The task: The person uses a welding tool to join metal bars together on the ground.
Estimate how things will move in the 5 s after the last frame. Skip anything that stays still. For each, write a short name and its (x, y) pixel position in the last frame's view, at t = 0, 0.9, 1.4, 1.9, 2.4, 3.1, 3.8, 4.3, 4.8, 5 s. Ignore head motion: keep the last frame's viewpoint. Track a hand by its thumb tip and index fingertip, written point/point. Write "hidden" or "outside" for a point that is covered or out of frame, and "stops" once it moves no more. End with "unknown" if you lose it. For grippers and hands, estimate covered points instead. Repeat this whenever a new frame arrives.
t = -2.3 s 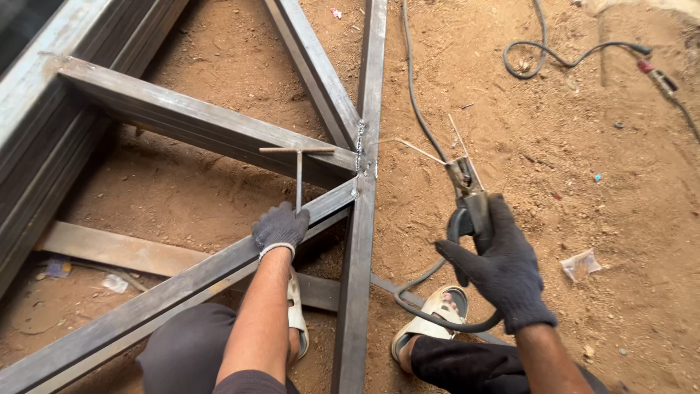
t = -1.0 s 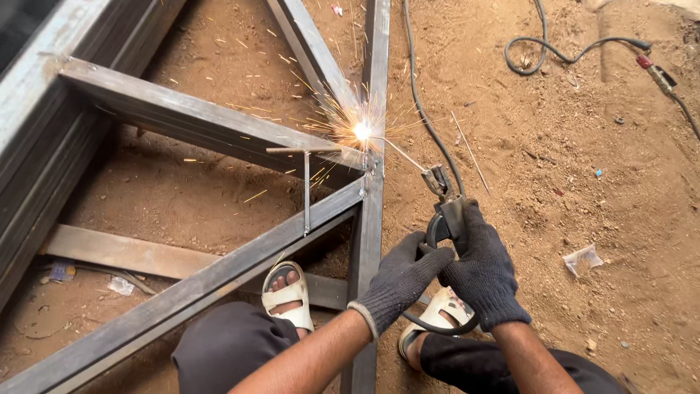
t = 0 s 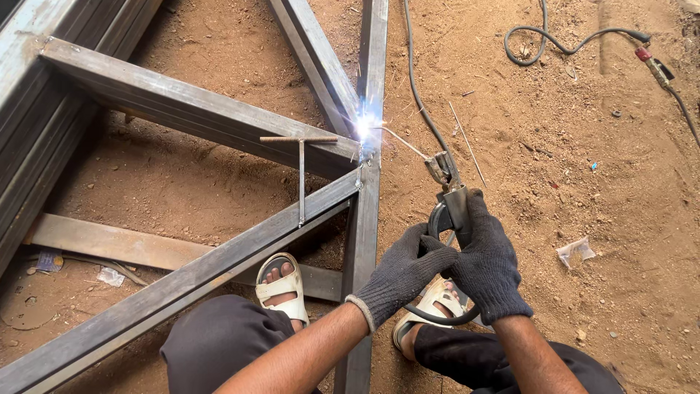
left hand: (455, 257)/(431, 239) (454, 261)/(438, 245) (456, 262)/(444, 245) (458, 263)/(442, 247) (457, 263)/(444, 246) (458, 260)/(443, 240) (459, 252)/(436, 220) (458, 249)/(432, 217) (460, 251)/(437, 220) (458, 249)/(437, 220)
right hand: (425, 254)/(478, 195) (427, 260)/(479, 199) (425, 253)/(485, 197) (423, 250)/(481, 199) (425, 253)/(485, 196) (421, 245)/(483, 191) (426, 232)/(488, 182) (418, 231)/(476, 181) (422, 231)/(480, 184) (424, 230)/(480, 183)

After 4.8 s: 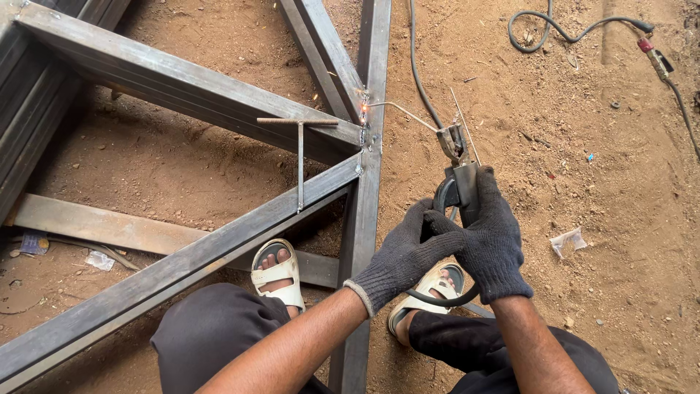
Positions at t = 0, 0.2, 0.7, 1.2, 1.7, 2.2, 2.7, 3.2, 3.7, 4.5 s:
welding electrode holder with rod and cable: (464, 177) (464, 176) (468, 176) (464, 179) (468, 176) (453, 158) (445, 157) (449, 158) (450, 157) (454, 161)
left hand: (464, 241)/(440, 209) (463, 239)/(440, 210) (461, 239)/(440, 208) (462, 241)/(441, 211) (462, 240)/(442, 209) (450, 215)/(427, 192) (444, 208)/(422, 189) (447, 210)/(427, 190) (447, 212)/(427, 190) (453, 220)/(428, 189)
right hand: (425, 220)/(485, 174) (427, 219)/(486, 173) (427, 218)/(491, 168) (425, 223)/(487, 175) (428, 220)/(485, 174) (416, 199)/(472, 157) (410, 195)/(461, 155) (412, 198)/(471, 154) (412, 191)/(469, 151) (418, 201)/(473, 155)

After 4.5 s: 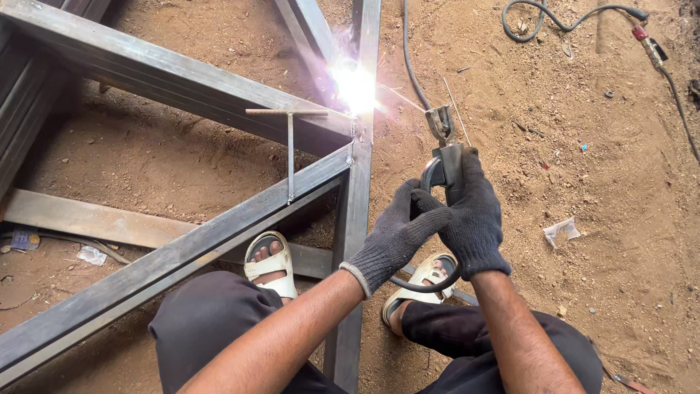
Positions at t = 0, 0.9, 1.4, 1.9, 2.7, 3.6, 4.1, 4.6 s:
welding electrode holder with rod and cable: (450, 156) (453, 162) (449, 164) (524, 160) (512, 235) (499, 224) (477, 241) (459, 239)
long thin flat metal strip: (465, 298) (465, 298) (465, 298) (465, 298) (455, 244) (445, 244) (438, 241) (419, 239)
left hand: (449, 216)/(424, 185) (453, 223)/(427, 192) (452, 224)/(428, 200) (451, 199)/(441, 195) (403, 233)/(401, 227) (394, 231)/(391, 229) (389, 230)/(387, 229) (388, 233)/(384, 231)
right hand: (414, 196)/(469, 150) (417, 204)/(473, 156) (414, 208)/(466, 164) (479, 196)/(547, 148) (478, 271)/(534, 231) (476, 252)/(503, 218) (462, 264)/(480, 239) (447, 262)/(453, 246)

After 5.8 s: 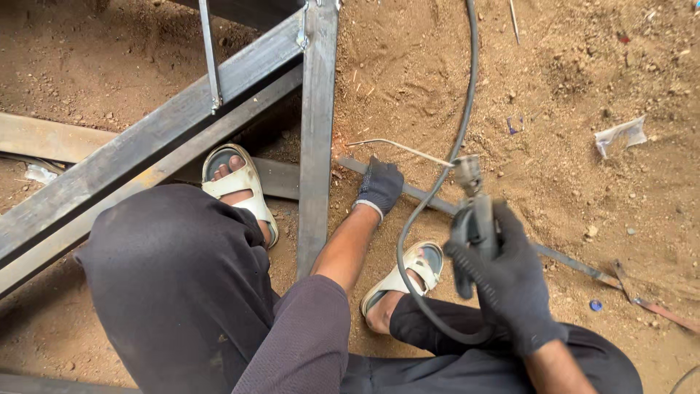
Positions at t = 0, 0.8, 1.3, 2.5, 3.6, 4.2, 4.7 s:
welding electrode holder with rod and cable: (479, 212) (459, 219) (460, 216) (499, 154) (445, 185) (445, 174) (452, 161)
long thin flat metal strip: (441, 205) (424, 196) (424, 196) (415, 317) stops
left hand: (399, 178)/(398, 177) (399, 175)/(398, 174) (399, 179)/(396, 176) (427, 161)/(424, 168) (431, 264)/(406, 245) (429, 251)/(406, 232) (433, 246)/(409, 230)
right hand: (448, 246)/(485, 208) (429, 260)/(481, 208) (433, 257)/(479, 209) (449, 200)/(512, 155) (423, 233)/(473, 171) (421, 229)/(475, 163) (424, 216)/(486, 148)

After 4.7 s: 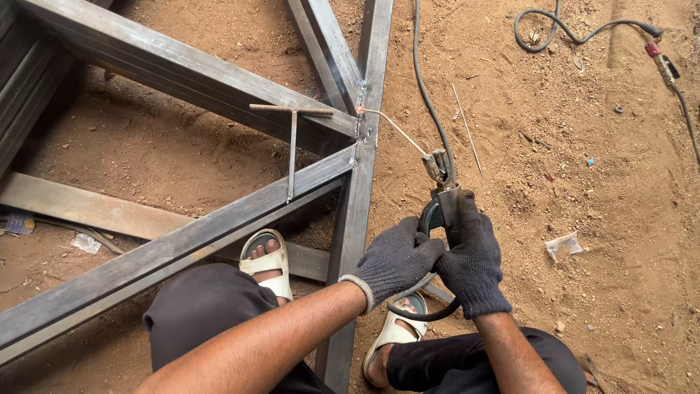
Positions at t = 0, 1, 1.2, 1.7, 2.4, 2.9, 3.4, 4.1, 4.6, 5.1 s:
welding electrode holder with rod and cable: (447, 200) (453, 186) (452, 186) (455, 185) (453, 184) (450, 177) (445, 173) (451, 177) (448, 176) (475, 219)
left hand: (443, 249)/(421, 246) (445, 232)/(426, 232) (444, 232)/(427, 231) (444, 232)/(424, 229) (443, 232)/(425, 228) (439, 222)/(423, 218) (434, 218)/(419, 215) (440, 224)/(422, 218) (436, 222)/(422, 220) (467, 278)/(443, 255)
right hand: (425, 244)/(466, 195) (432, 226)/(473, 180) (432, 227)/(468, 183) (437, 225)/(474, 181) (430, 226)/(472, 181) (428, 213)/(464, 175) (426, 213)/(466, 168) (428, 216)/(469, 173) (431, 214)/(467, 171) (443, 258)/(498, 209)

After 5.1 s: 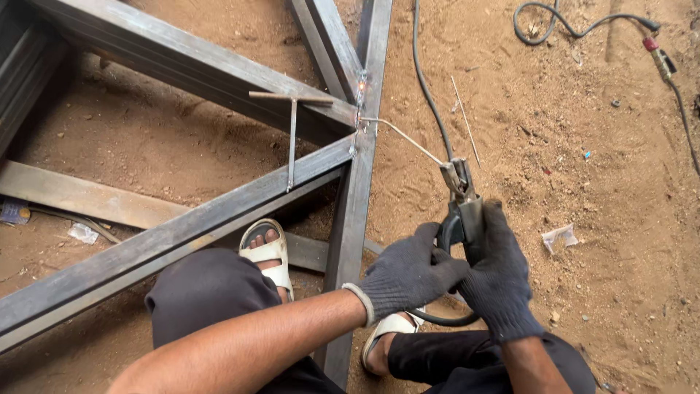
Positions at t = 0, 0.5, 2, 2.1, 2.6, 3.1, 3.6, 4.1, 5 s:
welding electrode holder with rod and cable: (469, 212) (459, 204) (480, 198) (465, 202) (448, 199) (446, 199) (447, 199) (445, 197) (443, 194)
left hand: (464, 271)/(438, 250) (456, 241)/(434, 236) (479, 231)/(450, 233) (477, 234)/(443, 231) (460, 223)/(428, 234) (457, 222)/(424, 236) (458, 227)/(427, 232) (457, 220)/(425, 231) (455, 215)/(422, 225)
right hand: (438, 252)/(492, 202) (431, 237)/(472, 195) (463, 211)/(474, 203) (445, 220)/(464, 207) (437, 217)/(452, 208) (436, 216)/(447, 208) (434, 215)/(450, 204) stops

